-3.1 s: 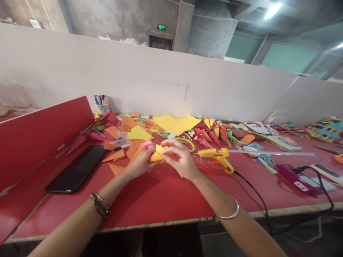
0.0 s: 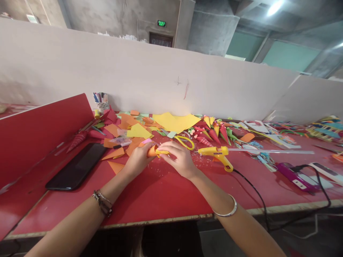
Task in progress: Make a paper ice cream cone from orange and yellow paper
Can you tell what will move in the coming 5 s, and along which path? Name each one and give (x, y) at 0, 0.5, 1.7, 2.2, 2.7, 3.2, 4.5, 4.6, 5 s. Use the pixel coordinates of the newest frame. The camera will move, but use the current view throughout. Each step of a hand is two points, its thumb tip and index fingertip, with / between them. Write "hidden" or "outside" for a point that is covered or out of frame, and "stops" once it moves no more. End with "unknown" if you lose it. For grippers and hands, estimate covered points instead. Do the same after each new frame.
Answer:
left hand: (155, 154)/(157, 147) (154, 155)/(156, 149) (154, 154)/(155, 147) (152, 155)/(154, 147) (159, 156)/(158, 153) (158, 159)/(159, 157) (157, 158)/(160, 151) stops

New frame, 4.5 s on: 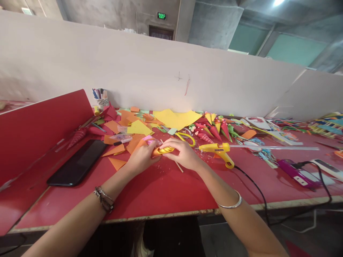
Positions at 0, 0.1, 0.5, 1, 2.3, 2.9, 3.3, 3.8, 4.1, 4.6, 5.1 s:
right hand: (164, 154)/(160, 151) (165, 153)/(160, 151) (165, 152)/(162, 150) (165, 152)/(163, 151) (164, 154)/(159, 149) (163, 155)/(160, 155) (162, 154)/(162, 155) (162, 153)/(162, 153) (164, 152)/(160, 147) (165, 150)/(163, 134) (157, 163)/(154, 142)

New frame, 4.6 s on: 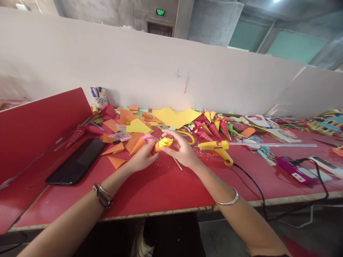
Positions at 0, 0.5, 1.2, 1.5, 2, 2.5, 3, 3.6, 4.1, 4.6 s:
orange paper cone with yellow swirl: (162, 145) (154, 149) (159, 148) (161, 156) (165, 145) (164, 147) (162, 149) (158, 151) (159, 146) (158, 145)
left hand: (160, 153)/(164, 147) (159, 150)/(163, 148) (164, 159)/(164, 159) (163, 156)/(164, 156) (121, 152)/(126, 150) (67, 172)/(71, 152) (68, 172)/(70, 151) (104, 155)/(103, 135) (148, 139)/(150, 137) (149, 139)/(150, 140)
right hand: (164, 148)/(162, 132) (156, 161)/(153, 141) (159, 157)/(154, 149) (155, 160)/(151, 154) (158, 152)/(157, 159) (157, 155)/(157, 157) (156, 157)/(157, 161) (155, 159)/(155, 160) (160, 151)/(159, 151) (163, 151)/(161, 147)

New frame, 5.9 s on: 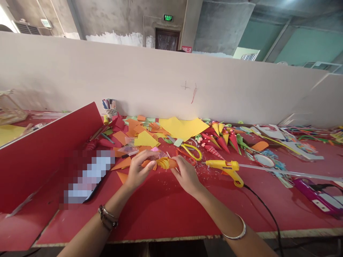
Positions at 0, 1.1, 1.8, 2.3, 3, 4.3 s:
left hand: (156, 161)/(159, 157) (157, 159)/(160, 156) (162, 165)/(165, 157) (163, 166)/(162, 157) (161, 163)/(162, 163) (161, 162)/(164, 162)

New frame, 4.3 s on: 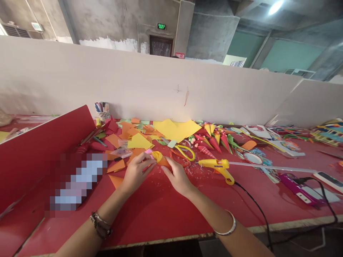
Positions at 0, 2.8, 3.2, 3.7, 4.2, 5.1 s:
orange paper cone with yellow swirl: (160, 158) (159, 177) (158, 165) (156, 163) (161, 172) (159, 181)
right hand: (163, 166)/(159, 159) (159, 186)/(154, 165) (165, 170)/(159, 164) (164, 171)/(155, 165) (158, 184)/(158, 161) (158, 187)/(154, 177)

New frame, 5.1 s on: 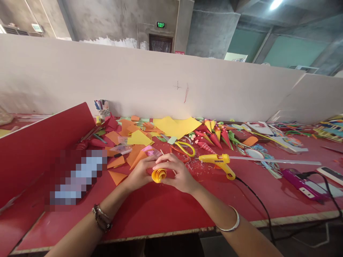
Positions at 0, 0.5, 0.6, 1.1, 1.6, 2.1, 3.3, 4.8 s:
orange paper cone with yellow swirl: (159, 175) (162, 174) (163, 173) (163, 156) (164, 152) (167, 149) (158, 162) (156, 161)
left hand: (164, 176)/(165, 173) (164, 174)/(168, 170) (164, 174)/(167, 172) (166, 177)/(164, 184) (166, 173)/(165, 181) (166, 170)/(164, 176) (163, 170)/(163, 166) (163, 170)/(161, 165)
right hand: (158, 180)/(153, 170) (158, 177)/(154, 172) (158, 177)/(155, 171) (161, 169)/(160, 169) (161, 168)/(157, 166) (162, 165)/(158, 164) (160, 172)/(157, 175) (166, 164)/(161, 163)

